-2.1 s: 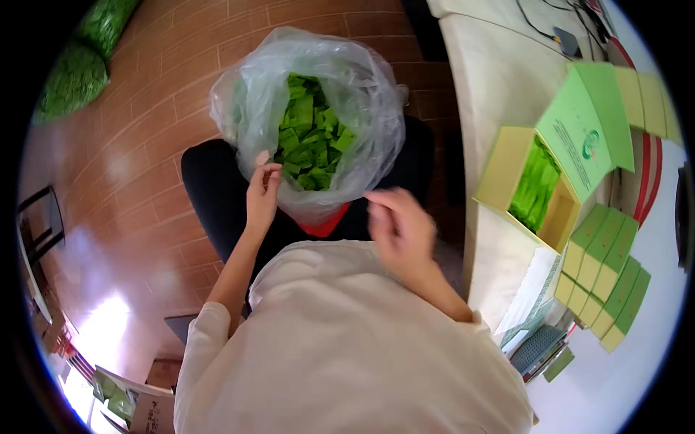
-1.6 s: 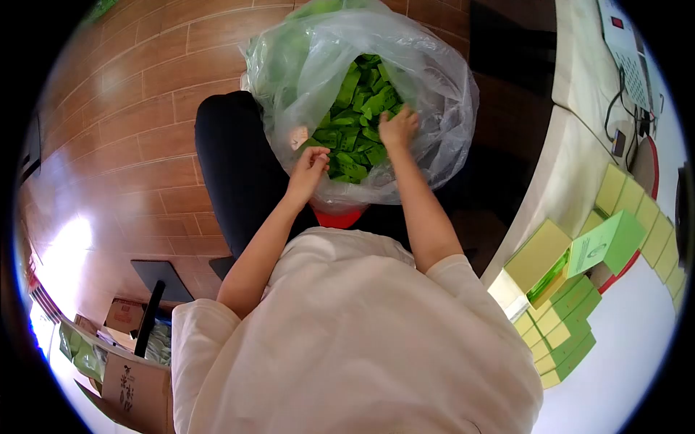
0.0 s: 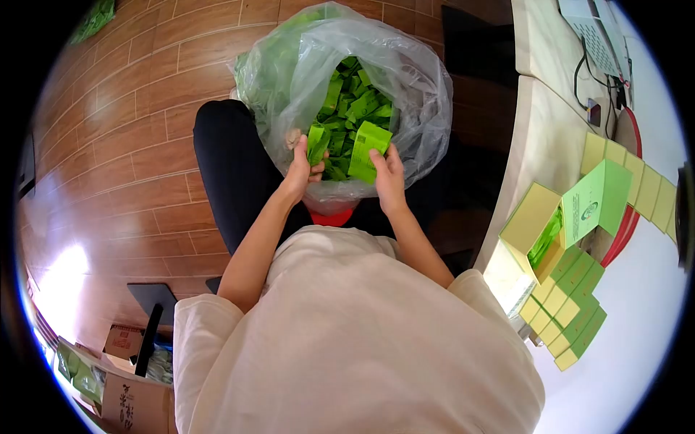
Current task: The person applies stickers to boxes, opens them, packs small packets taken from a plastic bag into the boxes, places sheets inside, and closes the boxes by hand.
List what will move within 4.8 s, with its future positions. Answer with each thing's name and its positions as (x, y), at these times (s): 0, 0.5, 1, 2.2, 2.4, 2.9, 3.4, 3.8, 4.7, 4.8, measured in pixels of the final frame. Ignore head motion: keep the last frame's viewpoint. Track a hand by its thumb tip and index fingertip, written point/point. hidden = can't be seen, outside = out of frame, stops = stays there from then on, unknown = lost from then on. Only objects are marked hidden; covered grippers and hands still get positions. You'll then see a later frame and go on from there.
bunch of green tea packets: (347, 150) (326, 169) (312, 155) (328, 160) (327, 163) (348, 201) (346, 240) (540, 287) (540, 252) (542, 253)
left hand: (308, 138)/(323, 143) (314, 140)/(336, 146) (314, 145)/(326, 142) (336, 151)/(314, 135) (315, 144)/(328, 146) (349, 171)/(367, 176) (353, 233)/(343, 206) (550, 298)/(571, 264) (560, 247)/(572, 237) (562, 248)/(574, 236)
right hand: (371, 150)/(373, 135) (346, 179)/(328, 159) (344, 115)/(346, 104) (337, 184)/(333, 163) (367, 187)/(378, 151) (390, 196)/(370, 193) (369, 230)/(363, 211) (561, 286)/(569, 268) (556, 251)/(568, 242) (558, 251)/(570, 243)

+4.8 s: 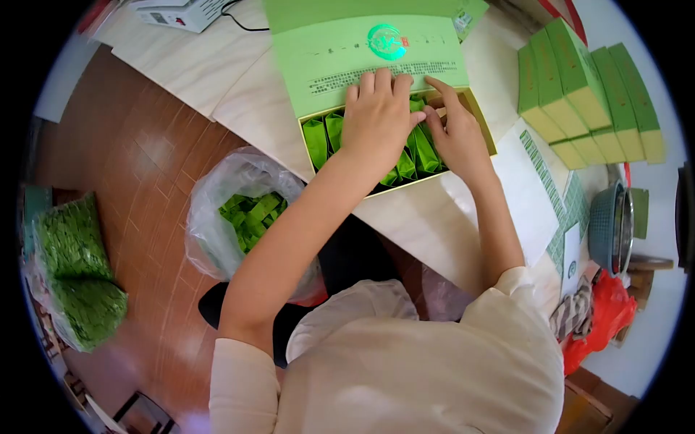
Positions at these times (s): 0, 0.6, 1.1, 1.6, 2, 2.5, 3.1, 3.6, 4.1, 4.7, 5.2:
bunch of green tea packets: hidden hidden hidden (259, 223) (244, 264) (254, 280) (252, 286) (260, 287) (259, 278) (259, 281) (245, 275)
left hand: (417, 107)/(404, 81) (237, 283)/(238, 277) (258, 274)/(261, 269) (255, 266)/(261, 262) (246, 271)/(255, 266) (263, 283)/(266, 270) (251, 274)/(266, 264) (261, 282)/(266, 280) (253, 269)/(254, 272) (258, 271)/(252, 275) (247, 266)/(229, 263)
right hand: (426, 111)/(424, 86) (269, 269)/(257, 263) (294, 236)/(294, 222) (266, 224)/(269, 210) (253, 265)/(255, 255) (261, 275)/(260, 265) (250, 278)/(238, 272) (261, 234)/(250, 234) (262, 239)/(263, 236) (289, 251)/(284, 249) (240, 255)/(246, 249)

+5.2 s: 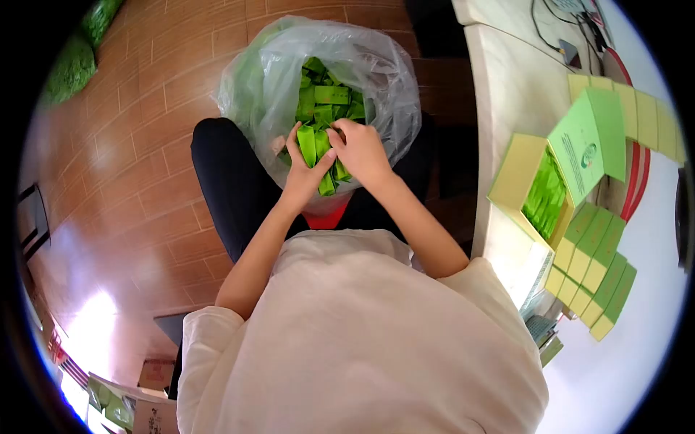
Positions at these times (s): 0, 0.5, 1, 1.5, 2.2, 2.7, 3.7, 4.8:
bunch of green tea packets: (323, 157) (519, 231) (585, 239) (562, 230) (552, 222) stops
left hand: (327, 148)/(296, 124) (542, 257)/(558, 180) (605, 246)/(604, 203) (586, 227)/(581, 202) (578, 213)/(588, 198) (258, 117)/(263, 108) (283, 144)/(290, 139) (286, 126)/(311, 124)
right hand: (331, 131)/(337, 131) (564, 239)/(561, 203) (606, 243)/(599, 224) (584, 225)/(574, 212) (572, 219)/(577, 218) (498, 215)/(505, 210) (331, 177)/(331, 164) (330, 178)/(320, 173)

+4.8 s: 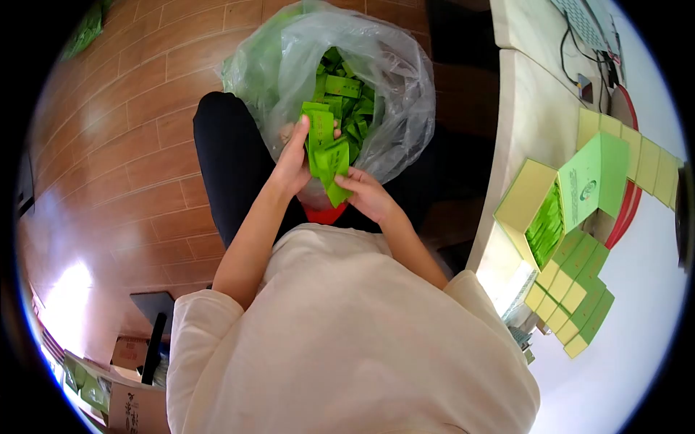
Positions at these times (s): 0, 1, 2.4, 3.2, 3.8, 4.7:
bunch of green tea packets: (327, 152) (345, 199) (578, 305) (557, 262) (543, 251) (548, 262)
left hand: (303, 115)/(327, 116) (358, 221)/(337, 154) (578, 279)/(594, 271) (556, 248)/(554, 240) (575, 250)/(581, 242) (547, 259)/(556, 247)
right hand: (340, 175)/(329, 169) (346, 209)/(350, 179) (577, 295)/(592, 306) (559, 256)/(572, 252) (567, 236)/(575, 236) (482, 339)/(487, 342)

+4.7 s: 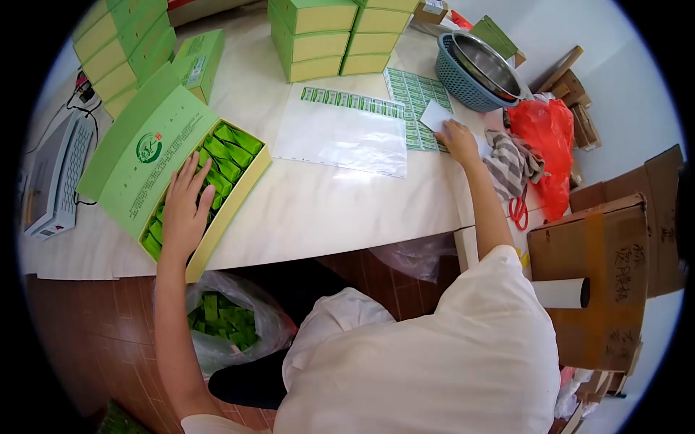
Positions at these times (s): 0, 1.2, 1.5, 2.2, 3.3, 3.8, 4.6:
translucent sheet with green logo: (456, 130) (454, 129) (453, 129) (449, 100) (192, 196) (195, 195) hidden
left hand: (211, 186)/(206, 160) (209, 185)/(205, 162) (209, 184)/(207, 162) (197, 174)/(192, 152) (147, 235)/(144, 248) (143, 230)/(124, 234) (205, 251)/(169, 216)
right hand: (437, 133)/(445, 121) (450, 114)/(453, 112) (451, 113)/(454, 111) (457, 86)/(457, 82) (217, 129)/(227, 126) (221, 122)/(222, 112) (235, 181)/(210, 158)

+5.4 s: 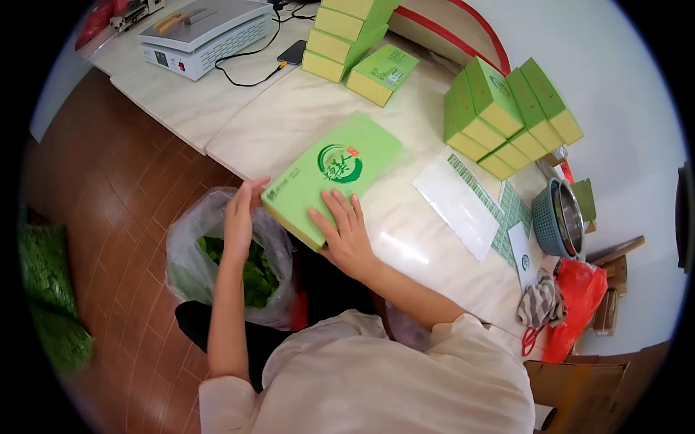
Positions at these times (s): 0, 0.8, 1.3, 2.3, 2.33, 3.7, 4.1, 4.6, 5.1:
green gift box with hinged lid: (332, 178) (327, 170) stops
small green and white sticker: (454, 159) (454, 159) (454, 162) (439, 137) (423, 144) (319, 183) stops
left hand: (249, 183)/(269, 180) (303, 215)/(294, 183) (306, 213)/(292, 184) (310, 218)/(303, 201) (314, 220)/(309, 204) (301, 211)/(300, 191) (303, 209)/(300, 191) (301, 207)/(310, 185) (301, 208)/(310, 185)
right hand: (319, 245)/(313, 204) (436, 166)/(439, 155) (445, 159)/(453, 156) (436, 140)/(440, 143) (421, 148)/(426, 149) (321, 171)/(323, 172) stops

